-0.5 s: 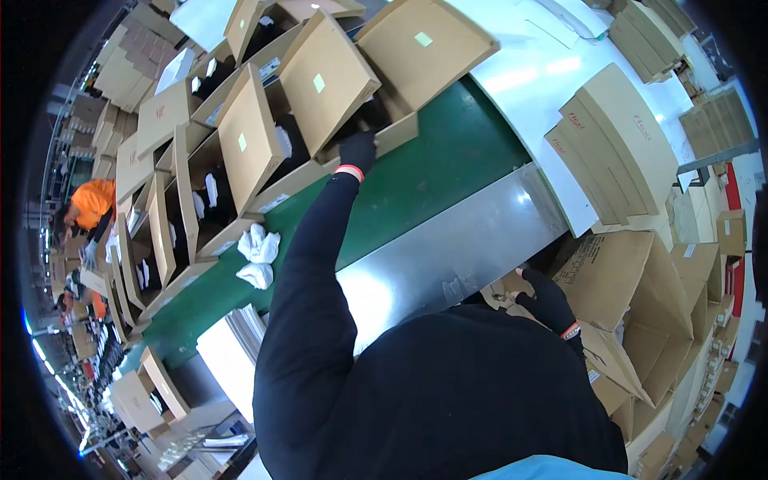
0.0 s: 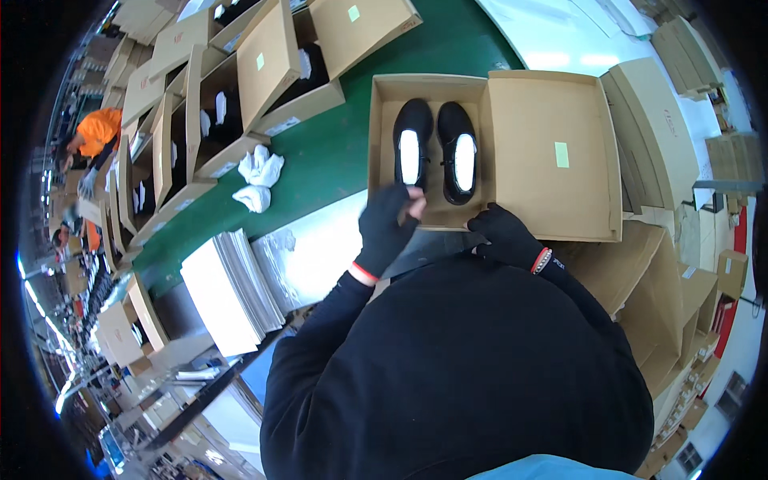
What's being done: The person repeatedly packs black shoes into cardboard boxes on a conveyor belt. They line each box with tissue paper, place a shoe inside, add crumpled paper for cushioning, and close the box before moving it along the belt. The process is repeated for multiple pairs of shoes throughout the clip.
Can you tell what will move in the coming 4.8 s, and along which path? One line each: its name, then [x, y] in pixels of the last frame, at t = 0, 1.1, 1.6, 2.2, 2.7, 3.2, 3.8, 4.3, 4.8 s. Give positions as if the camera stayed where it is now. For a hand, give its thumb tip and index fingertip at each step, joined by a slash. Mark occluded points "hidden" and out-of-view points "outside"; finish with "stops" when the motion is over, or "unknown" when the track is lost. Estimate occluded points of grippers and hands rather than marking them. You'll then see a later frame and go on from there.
cardboard shoe box: [492, 154] [493, 180] [429, 208] [376, 309] stops
black ankle boot: [412, 146] [367, 224] [267, 273] stops
black ankle boot: [458, 151] hidden [288, 260] stops
white tissue paper sheet: hidden [271, 449] [271, 449] [271, 449] [271, 449] [265, 450] [241, 442] [240, 440] [376, 249]
left hand: [423, 207]/[418, 193] [321, 269]/[315, 229] [302, 283]/[278, 278] [339, 391]/[342, 385] [302, 456]/[309, 452] [293, 454]/[285, 463] [281, 470]/outside [244, 462]/[234, 473] [259, 277]/[215, 284]
right hand: [477, 246]/[471, 226] [468, 262]/[462, 251] [450, 265]/[440, 248] [339, 371]/[312, 367] [257, 405]/[241, 414] [196, 410]/[194, 408] [206, 478]/[208, 470] [244, 373]/[230, 291] [664, 115]/[654, 98]

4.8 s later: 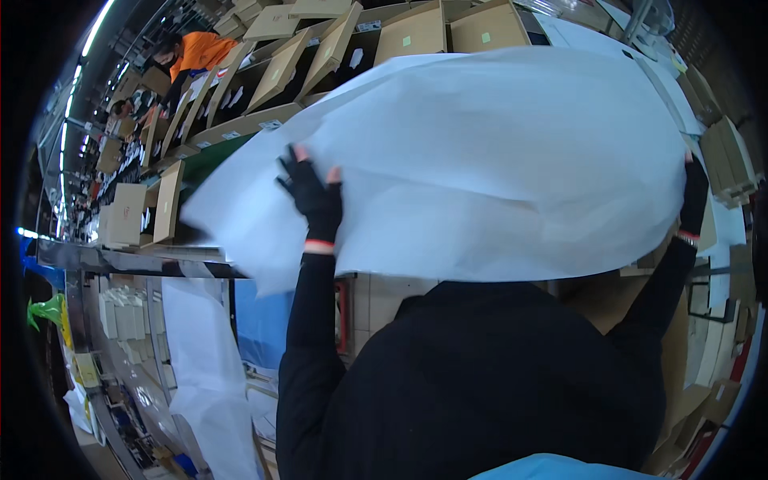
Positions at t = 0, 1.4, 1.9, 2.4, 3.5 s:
white tissue paper sheet: [462, 174] [503, 174] [500, 175] [521, 187] [516, 186]
left hand: [337, 168]/[297, 149] [454, 177]/[437, 152] [440, 192]/[431, 166] [444, 206]/[438, 174] [341, 222]/[325, 224]
right hand: [688, 158]/[683, 150] [456, 104]/[464, 96] [496, 162]/[498, 118] [487, 200]/[486, 155] [500, 229]/[488, 172]

